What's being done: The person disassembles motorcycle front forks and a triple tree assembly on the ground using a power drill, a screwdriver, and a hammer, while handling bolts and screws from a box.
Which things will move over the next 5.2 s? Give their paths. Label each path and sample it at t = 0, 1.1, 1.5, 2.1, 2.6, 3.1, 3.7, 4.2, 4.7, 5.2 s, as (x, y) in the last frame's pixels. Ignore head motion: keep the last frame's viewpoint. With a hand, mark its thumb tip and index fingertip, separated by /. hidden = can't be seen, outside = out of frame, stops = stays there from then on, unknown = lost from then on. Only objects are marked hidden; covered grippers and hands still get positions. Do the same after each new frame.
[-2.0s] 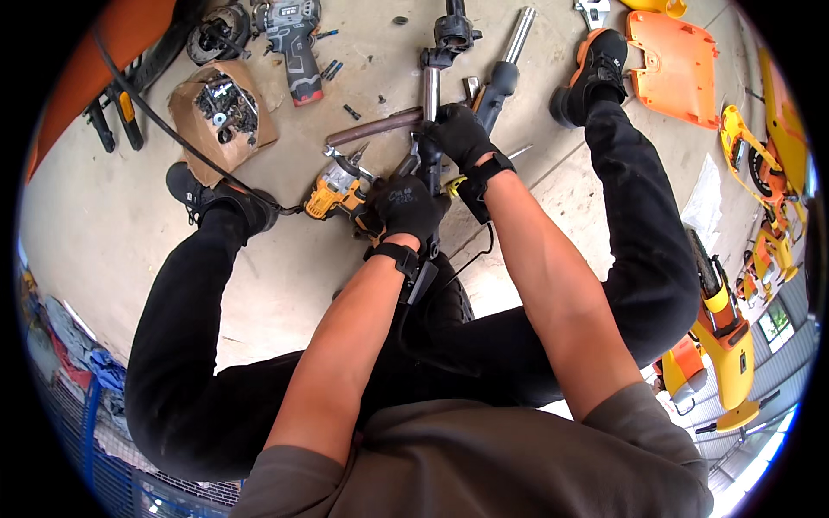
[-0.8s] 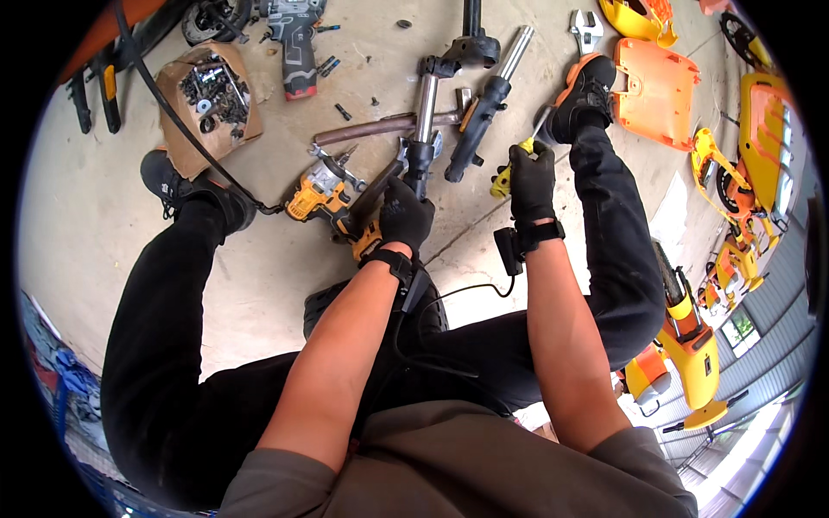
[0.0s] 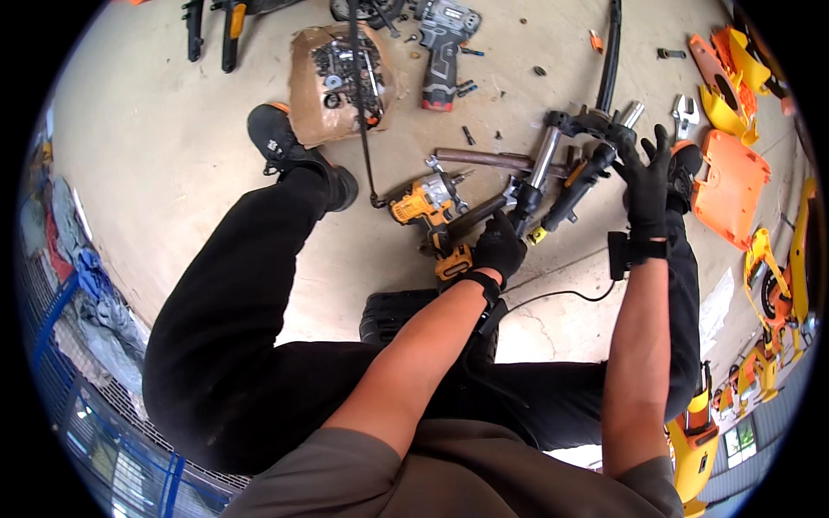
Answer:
front fork with triple tree: (551, 142) (548, 138) (545, 139) (539, 138) (543, 139) (542, 140) (548, 140) (551, 140) (541, 169) (570, 125)
left hand: (517, 242)/(499, 211) (533, 207)/(524, 204) (535, 206)/(525, 193) (530, 202)/(522, 178) (532, 197)/(524, 185) (538, 196)/(527, 183) (533, 192)/(516, 167) (535, 191)/(521, 171) (536, 193)/(525, 169) (546, 196)/(540, 187)
right hand: (622, 149)/(648, 130) (584, 119)/(599, 98) (589, 214)/(592, 221) (555, 219)/(553, 221) (559, 222)/(567, 224) (545, 174)/(549, 171) (527, 162)/(540, 172) (526, 170)/(538, 168) (496, 109)/(502, 105) (359, 86)/(361, 68)

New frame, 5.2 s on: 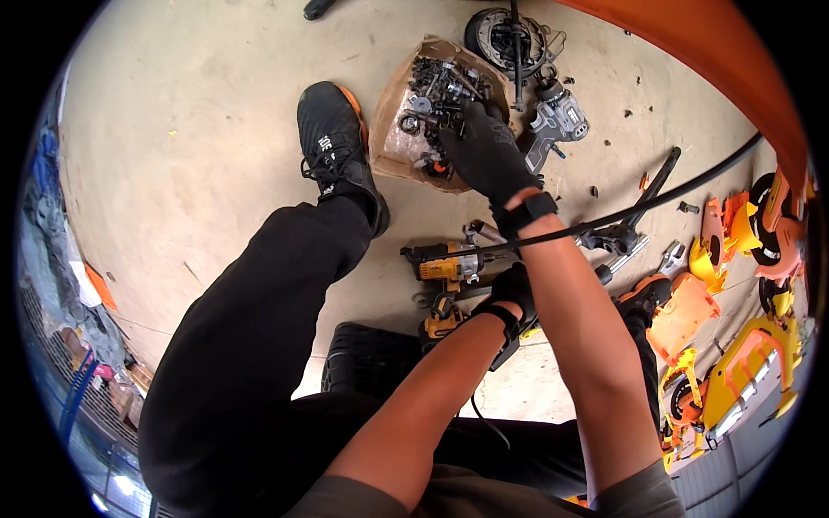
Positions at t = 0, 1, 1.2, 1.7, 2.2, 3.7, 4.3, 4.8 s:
front fork with triple tree: (589, 238) (579, 239) (577, 240) (575, 241) (575, 243) (564, 239) stops
left hand: (544, 289)/(539, 277) (546, 281)/(541, 267) (545, 281)/(541, 266) (543, 283)/(539, 267) (539, 279)/(536, 262) (532, 279)/(522, 247) (530, 278)/(525, 254) (529, 279)/(527, 254)
right hand: (451, 127)/(459, 107) (431, 143)/(444, 129) (429, 149)/(442, 138) (419, 168)/(425, 157) (454, 140)/(452, 132) (606, 280)/(608, 276) (621, 265)/(617, 256) (618, 254)/(610, 244)

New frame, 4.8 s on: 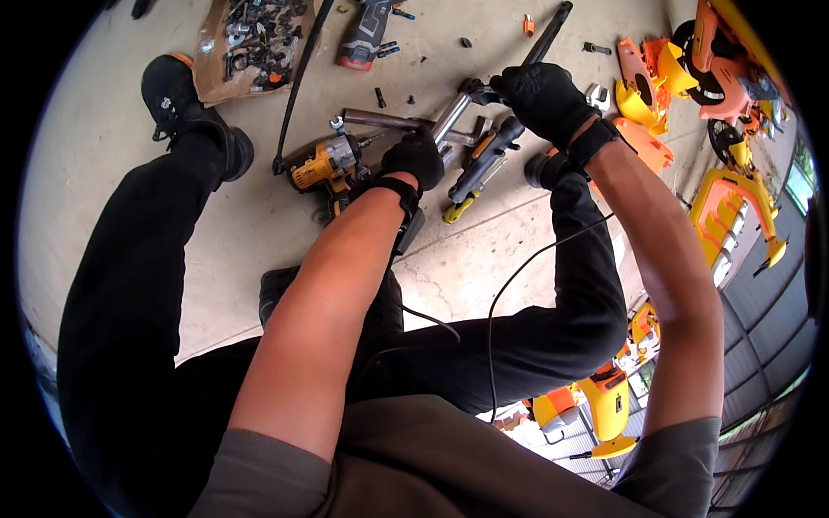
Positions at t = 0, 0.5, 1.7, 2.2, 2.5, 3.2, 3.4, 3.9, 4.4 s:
front fork with triple tree: (457, 107) (459, 106) (481, 99) (464, 112) (461, 110) (461, 112) (459, 113) (485, 99) (472, 106)
thin metal pin: hidden hidden hidden hidden hidden hidden (431, 46) (292, 48) (259, 50)
left hand: (431, 157)/(422, 134) (433, 156)/(420, 133) (444, 154)/(436, 135) (432, 156)/(421, 132) (431, 158)/(421, 132) (438, 157)/(427, 132) (436, 156)/(425, 132) (456, 156)/(443, 144) (452, 156)/(441, 145)
right hand: (512, 92)/(499, 86) (514, 84)/(518, 84) (301, 31)/(298, 25) (290, 56)/(293, 42) (284, 58)/(288, 40) (491, 78)/(499, 79) (440, 51)/(447, 51) (303, 49)/(314, 47) (274, 50)/(280, 44)

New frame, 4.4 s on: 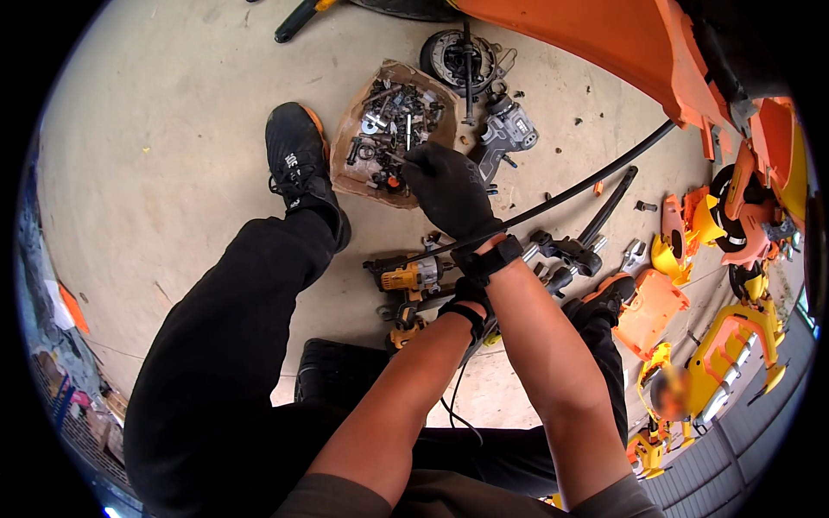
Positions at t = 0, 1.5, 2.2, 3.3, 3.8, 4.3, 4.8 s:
front fork with triple tree: (534, 249) (573, 251) (548, 245) (531, 250) (528, 250) (521, 251) (508, 237)
left hand: (506, 289)/(499, 275) (499, 286)/(495, 271) (507, 287)/(501, 278) (506, 281)/(501, 279) (498, 278)/(497, 266) (487, 270)/(480, 249) (478, 281)/(471, 254)
right hand: (409, 166)/(414, 161) (455, 150)/(453, 147) (386, 130)/(387, 105) (396, 176)/(386, 149) (517, 268)/(517, 259) (490, 302)/(494, 300) (485, 309)/(485, 306)

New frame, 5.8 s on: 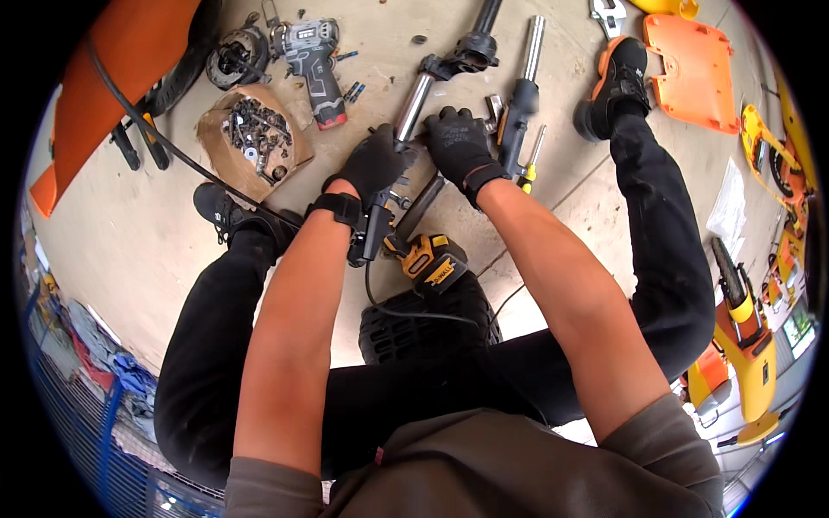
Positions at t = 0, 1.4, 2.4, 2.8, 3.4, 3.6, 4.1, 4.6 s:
front fork with triple tree: (420, 92) (452, 103) (445, 99) (443, 100) (444, 99) (445, 99) (443, 100) (468, 74)
left hand: (417, 154)/(395, 145) (452, 166)/(434, 154) (453, 154)/(429, 145) (448, 145)/(429, 140) (442, 141)/(428, 135) (442, 143)/(428, 135) (444, 145)/(428, 137) (466, 83)/(468, 69)
right hand: (431, 137)/(433, 131) (476, 132)/(484, 127) (484, 94)/(485, 92) (478, 90)/(478, 89) (477, 93)/(479, 85) (481, 90)/(480, 83) (483, 84)/(482, 81) (476, 77)/(479, 69)

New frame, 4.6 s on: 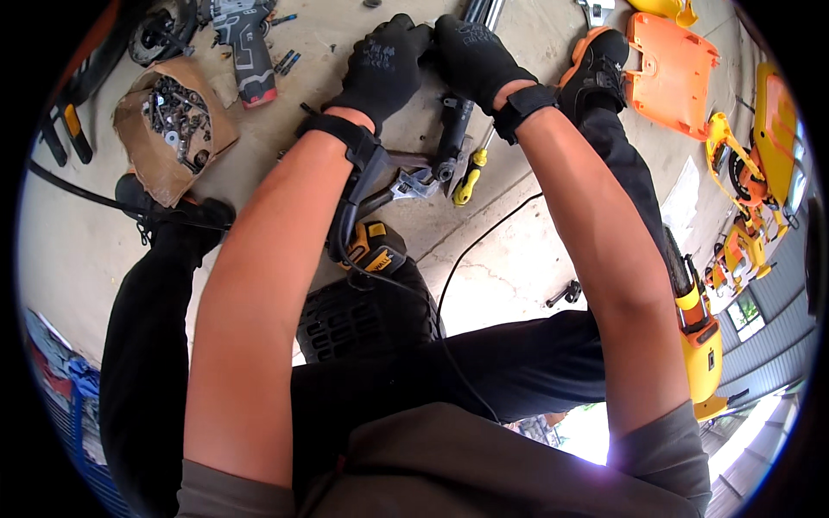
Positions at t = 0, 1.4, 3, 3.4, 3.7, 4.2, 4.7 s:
front fork with triple tree: (425, 45) (379, 99) (381, 98) (380, 96) (371, 96) (420, 83) (419, 79)
left hand: (421, 56)/(427, 40) (432, 47)/(443, 34) (423, 43)/(438, 33) (433, 45)/(439, 33) (432, 48)/(436, 35) (470, 3)/(476, 1) (468, 22)/(477, 15)
right hand: (434, 49)/(439, 41) (413, 170)/(407, 178) (373, 163)/(376, 151) (380, 132)/(356, 140) (348, 156)/(363, 147) (399, 122)/(400, 115) (432, 124)/(420, 131)

